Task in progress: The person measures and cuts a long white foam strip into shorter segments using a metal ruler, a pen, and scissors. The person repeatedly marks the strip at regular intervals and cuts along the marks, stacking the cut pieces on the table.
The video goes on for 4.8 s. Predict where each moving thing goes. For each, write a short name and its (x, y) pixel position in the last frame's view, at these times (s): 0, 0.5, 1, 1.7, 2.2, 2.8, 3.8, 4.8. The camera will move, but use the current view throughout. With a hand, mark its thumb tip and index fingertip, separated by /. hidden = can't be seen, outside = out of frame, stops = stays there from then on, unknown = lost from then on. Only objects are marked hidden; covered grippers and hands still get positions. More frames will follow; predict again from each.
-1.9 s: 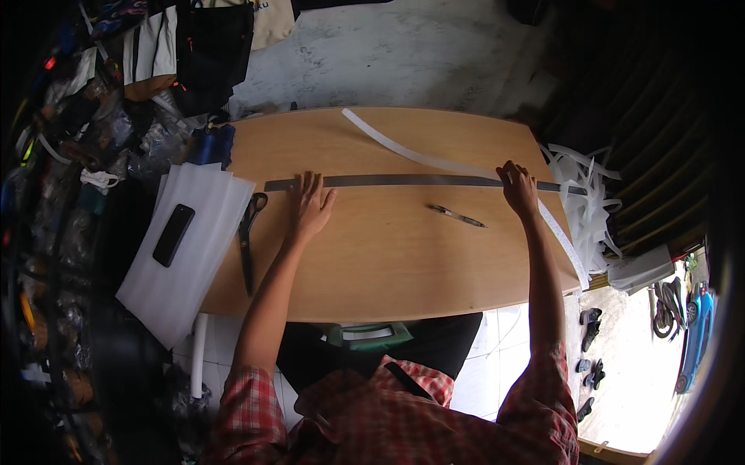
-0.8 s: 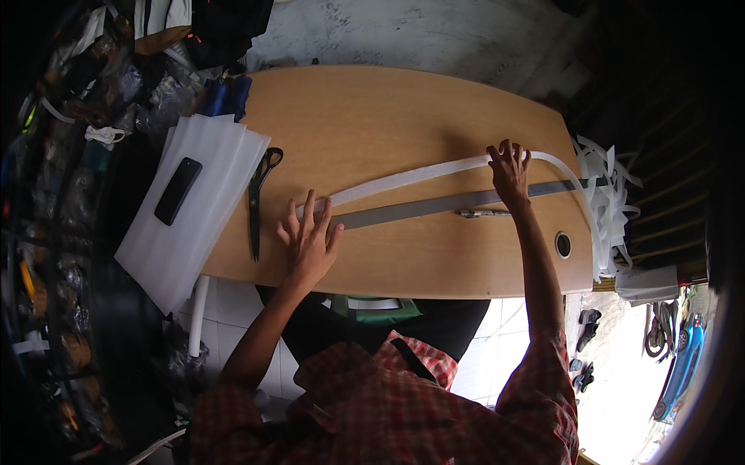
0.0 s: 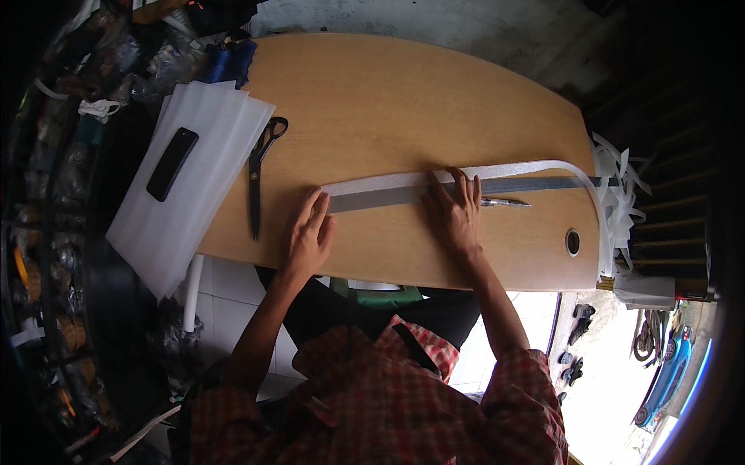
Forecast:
ballpoint pen: (503, 201) (503, 201) (503, 201) (503, 201) (527, 208) (479, 178) (462, 188) (485, 192)
left hand: (330, 221)/(326, 195) (363, 209)/(373, 184) (375, 206)/(388, 186) (402, 195)/(414, 179) (404, 194)/(416, 178) (402, 196)/(416, 182) (401, 202)/(409, 189) (403, 197)/(416, 183)
right hand: (426, 197)/(431, 172) (429, 197)/(434, 174) (451, 197)/(444, 175) (473, 199)/(470, 176) (533, 189)/(524, 195) (452, 157)/(449, 165) (429, 173)/(437, 182) (455, 165)/(454, 174)

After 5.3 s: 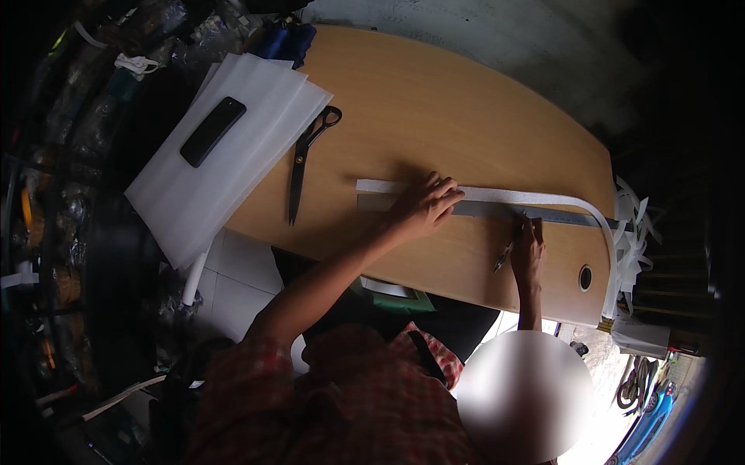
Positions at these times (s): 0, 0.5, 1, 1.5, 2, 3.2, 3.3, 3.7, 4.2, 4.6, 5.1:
long white foam strip: (537, 198) (546, 200) (543, 196) (552, 199) (561, 202) (578, 190) (580, 196) (583, 213) (580, 217) (577, 221) (576, 216)
large black scissors: (302, 151) (302, 151) (311, 156) (329, 163) (475, 210) (475, 279) (472, 280) (466, 275) (464, 272) (460, 274) (454, 273)
left hand: (451, 207)/(462, 195) (458, 208)/(459, 191) (449, 209)/(452, 191) (454, 206)/(459, 188) (447, 203)/(452, 197) (462, 187)/(453, 194) (467, 189)/(456, 198) (465, 211)/(455, 219) (460, 219)/(450, 225) (455, 220)/(444, 227) (451, 220)/(438, 227)
right hand: (524, 232)/(522, 215) (392, 158)/(366, 145) (358, 145)/(339, 134) (386, 171)/(375, 154) (470, 253)/(470, 233) (461, 336)/(465, 321) (460, 335)/(464, 320) (458, 333)/(457, 311) (454, 325)/(455, 310) (453, 324)/(452, 312) (440, 323)/(451, 316)

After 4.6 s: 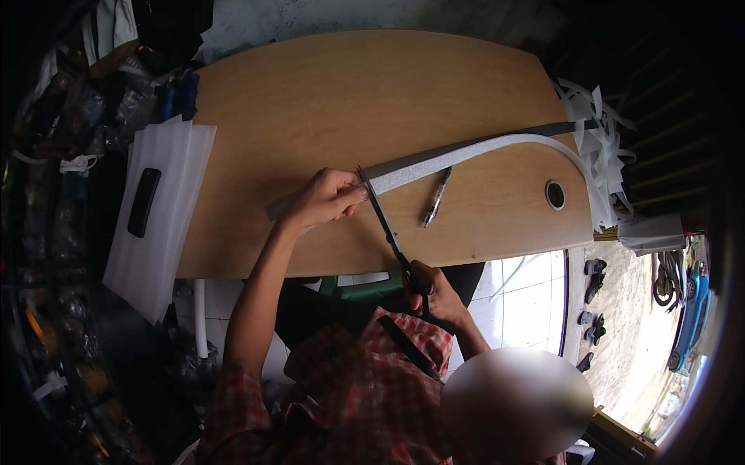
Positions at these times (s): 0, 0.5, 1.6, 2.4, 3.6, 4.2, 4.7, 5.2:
long white foam strip: (510, 138) (504, 133) (524, 134) (510, 147) (486, 138) (472, 120) (455, 129) (450, 135)
large black scissors: (393, 244) (391, 245) (429, 241) (458, 96) (427, 87) stops
left hand: (366, 193)/(359, 204) (361, 195)/(353, 207) (362, 126)/(355, 122) (334, 166)/(333, 166) (335, 168)/(333, 170) (302, 180)/(307, 175) (291, 186)/(294, 182) (267, 210)/(281, 193)
right hand: (405, 298)/(407, 285) (398, 300)/(410, 289) (436, 306)/(432, 287) (459, 124)/(475, 113) (457, 100)/(447, 86) (438, 136)/(432, 129) (409, 157)/(397, 142) (387, 182)/(383, 154)

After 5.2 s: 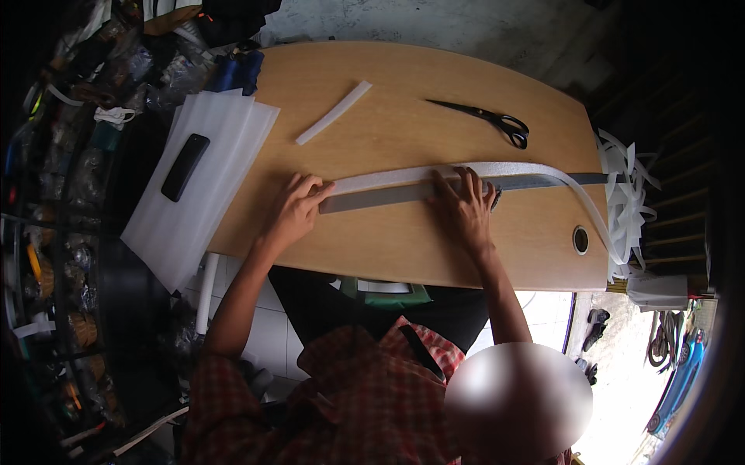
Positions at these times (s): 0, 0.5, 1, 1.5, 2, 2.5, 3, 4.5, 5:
long white foam strip: (506, 167) (511, 168) (528, 166) (533, 167) (533, 167) (533, 167) (530, 166) (539, 166) (545, 167)
ballpoint pen: (494, 202) (494, 202) (494, 202) (494, 202) (489, 224) (493, 181) (469, 169) (475, 180) (481, 235)
left hand: (314, 201)/(332, 188) (332, 201)/(342, 184) (375, 200)/(385, 186) (409, 187)/(414, 178) (413, 189)/(421, 181) (409, 189)/(423, 180) (408, 190)/(414, 185) (409, 189)/(413, 183) (412, 188)/(420, 181)
right hand: (434, 198)/(436, 172) (441, 198)/(437, 178) (444, 195)/(441, 181) (449, 201)/(442, 181) (506, 218)/(496, 207) (468, 166)/(465, 170) (440, 159)/(447, 172) (444, 163)/(447, 171) (499, 225)/(499, 216)

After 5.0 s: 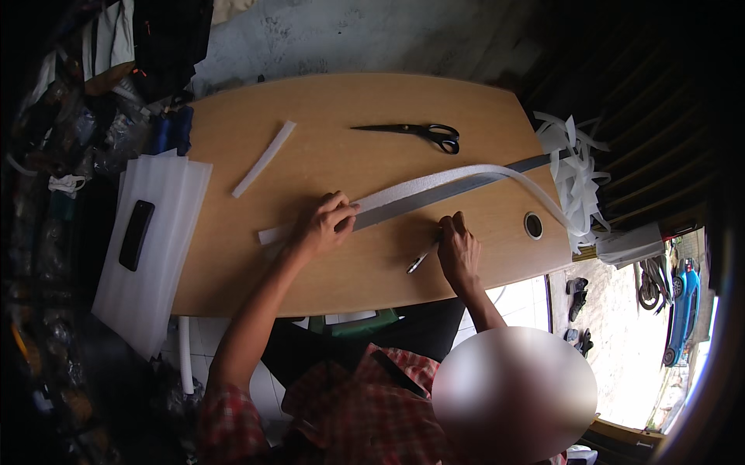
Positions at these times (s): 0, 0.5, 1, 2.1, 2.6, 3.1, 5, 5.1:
long white foam strip: (477, 169) (483, 169) (473, 171) (493, 168) (494, 182) (491, 182) (488, 188) (488, 188)
ballpoint pen: (426, 250) (413, 235) stops
large black scissors: (413, 130) (412, 129) (419, 142) (407, 263) (405, 259) (402, 260) stops
left hand: (350, 219)/(357, 210) (350, 217)/(353, 210) (351, 212)/(351, 205) (358, 183)/(352, 193) (372, 202)/(368, 206) (373, 202)/(366, 209) (270, 175)/(258, 160) (270, 174)/(259, 159)
right hand: (446, 233)/(443, 225) (443, 144)/(438, 135) (441, 153)/(442, 149) (431, 320)/(419, 297) (428, 310)/(414, 296) (415, 306)/(410, 294) (421, 309)/(413, 296) (420, 309)/(413, 295)

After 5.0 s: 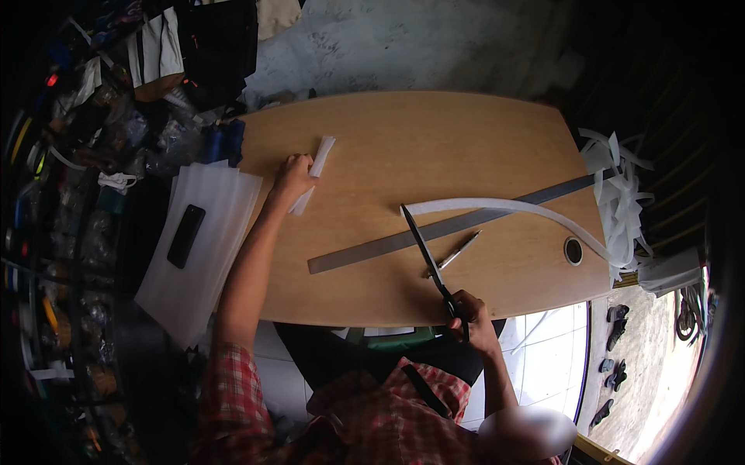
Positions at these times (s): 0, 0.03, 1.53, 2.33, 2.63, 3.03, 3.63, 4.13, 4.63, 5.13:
long white foam strip: (530, 208) (530, 208) (477, 208) (470, 192) (466, 192) (466, 199) (470, 203) stops
ballpoint pen: (453, 255) (453, 255) (453, 255) (453, 255) (453, 255) (453, 255) (453, 255) (453, 255) (443, 239) (490, 251)
large black scissors: (435, 274) (437, 274) (434, 144) stops
left hand: (322, 185)/(310, 169) (322, 184)/(311, 169) (330, 235)/(329, 233) (313, 241)/(317, 234) (318, 239)/(321, 233) (316, 243)/(325, 237) (330, 255)/(332, 244) (359, 254)/(358, 240) (388, 244)/(393, 225) (394, 239)/(402, 222)
right hand: (454, 326)/(450, 312) (453, 326)/(450, 311) (460, 174)/(454, 150) (487, 176)/(495, 175) (496, 177)/(507, 171) (497, 190)/(486, 182) (480, 215)/(483, 194) (479, 218)/(478, 195) (468, 236)/(465, 219) (470, 225)/(479, 226)

